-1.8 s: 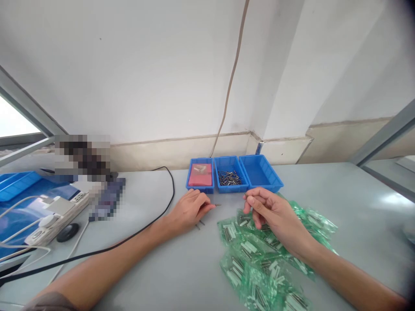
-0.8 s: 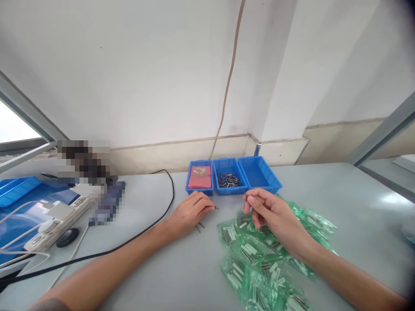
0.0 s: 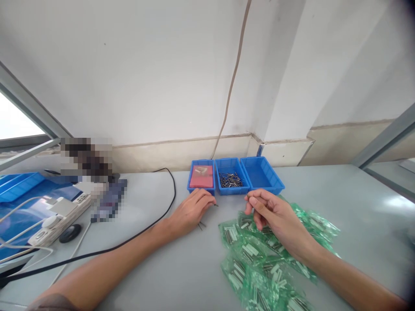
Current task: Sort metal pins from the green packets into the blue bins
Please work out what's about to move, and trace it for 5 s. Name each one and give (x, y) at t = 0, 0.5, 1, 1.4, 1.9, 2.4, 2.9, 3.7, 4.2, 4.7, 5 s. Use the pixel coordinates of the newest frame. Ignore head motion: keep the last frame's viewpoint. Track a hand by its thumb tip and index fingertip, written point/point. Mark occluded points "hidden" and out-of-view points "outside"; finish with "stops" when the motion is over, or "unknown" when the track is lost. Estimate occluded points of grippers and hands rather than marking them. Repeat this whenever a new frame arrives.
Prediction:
right hand: (249, 195)/(246, 201) (250, 195)/(246, 201) (249, 195)/(246, 201) (250, 195)/(246, 201) (250, 194)/(246, 201) (250, 194)/(246, 201) (251, 193)/(246, 199) (251, 193)/(247, 200) (251, 195)/(244, 193) (251, 195)/(247, 201) (247, 202)/(249, 205)

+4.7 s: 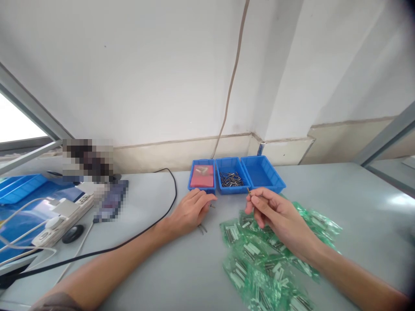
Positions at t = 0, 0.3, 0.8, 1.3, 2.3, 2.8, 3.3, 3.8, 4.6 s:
metal pin: (250, 194) (249, 198) (250, 198) (247, 198) (247, 199) (244, 194) (223, 212) hidden hidden
left hand: (207, 203)/(215, 200) (209, 204)/(216, 201) (212, 207)/(220, 200) (211, 206)/(219, 200) (211, 206)/(219, 201) (212, 206)/(219, 202) (213, 211)/(222, 206) (213, 215)/(223, 211) (213, 214)/(222, 211)
right hand: (252, 194)/(248, 200) (248, 201)/(250, 204) (249, 199)/(246, 202) (249, 199)/(246, 204) (250, 200)/(246, 204) (256, 200)/(247, 204) (238, 223)/(222, 217) (231, 226)/(216, 220) (235, 217)/(223, 219)

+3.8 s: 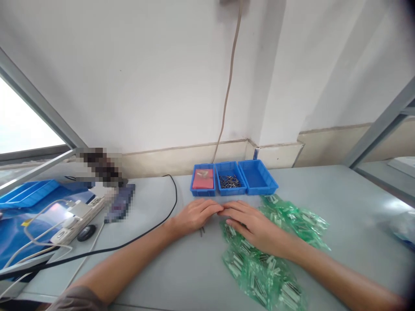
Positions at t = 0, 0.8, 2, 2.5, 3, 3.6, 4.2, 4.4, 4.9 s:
metal pin: hidden hidden (239, 203) (249, 195) (245, 197) (245, 196) (250, 197) (247, 198) (247, 195)
left hand: (213, 213)/(222, 209) (213, 212)/(221, 209) (206, 201)/(211, 200) (204, 200)/(211, 198) (205, 201)/(211, 197) (207, 201)/(213, 200) (212, 205)/(217, 202) stops
right hand: (229, 221)/(215, 216) (232, 213)/(222, 216) (241, 199)/(242, 203) (244, 195)/(244, 198) (247, 195)/(237, 194) (246, 193)/(244, 199) (245, 195)/(250, 199) (243, 199)/(249, 203) (246, 194)/(244, 198)

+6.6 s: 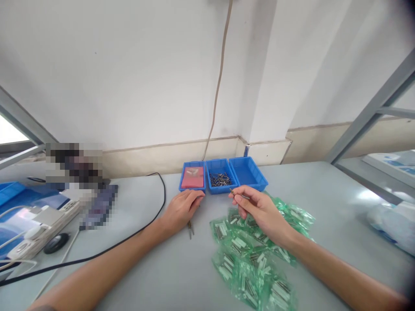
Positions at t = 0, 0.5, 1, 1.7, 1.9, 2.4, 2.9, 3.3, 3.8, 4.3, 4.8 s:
metal pin: (193, 230) (193, 230) (193, 230) (193, 230) (193, 230) (187, 238) (183, 239) (181, 259) hidden hidden hidden
metal pin: (190, 232) (190, 232) (190, 232) (190, 232) (190, 232) (180, 245) (192, 257) (185, 257) hidden hidden hidden
left hand: (200, 200)/(203, 197) (200, 200)/(204, 198) (201, 200)/(205, 198) (206, 203)/(209, 198) (208, 205)/(210, 199) (207, 212)/(207, 214) (203, 213)/(203, 213) (195, 264)/(188, 219) (203, 230)/(208, 212) (205, 217)/(213, 212) (200, 214)/(189, 206)
right hand: (234, 195)/(231, 198) (240, 197)/(234, 199) (239, 194)/(230, 184) (222, 224)/(207, 217) (224, 220)/(212, 216) (235, 194)/(244, 197) (235, 192)/(237, 190) (235, 192)/(236, 190) (236, 192)/(236, 190) (236, 191)/(235, 189) (236, 192)/(236, 193)

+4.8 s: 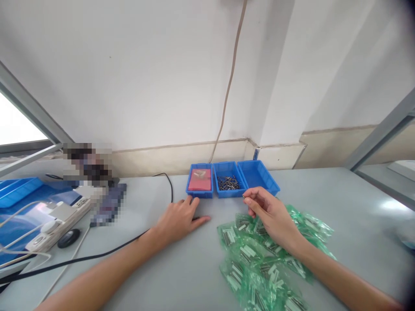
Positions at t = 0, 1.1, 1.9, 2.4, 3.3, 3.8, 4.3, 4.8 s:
left hand: (207, 218)/(195, 208) (204, 213)/(197, 213) (206, 215)/(198, 215) (205, 214)/(198, 215) (199, 200)/(192, 213) (200, 198)/(191, 213) (200, 198)/(193, 211) (199, 205)/(201, 212)

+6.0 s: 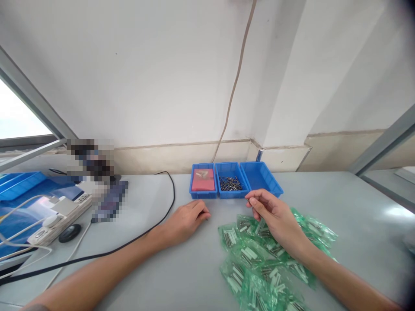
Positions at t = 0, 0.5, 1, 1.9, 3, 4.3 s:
left hand: (208, 214)/(206, 218) (207, 215)/(208, 217) (209, 218)/(206, 220) (208, 216)/(206, 219) (208, 216)/(208, 218) (208, 214)/(215, 209)
right hand: (250, 197)/(247, 198) (253, 194)/(247, 200) (259, 193)/(250, 196) (254, 196)/(247, 200) (250, 198)/(246, 198) (249, 199)/(246, 199)

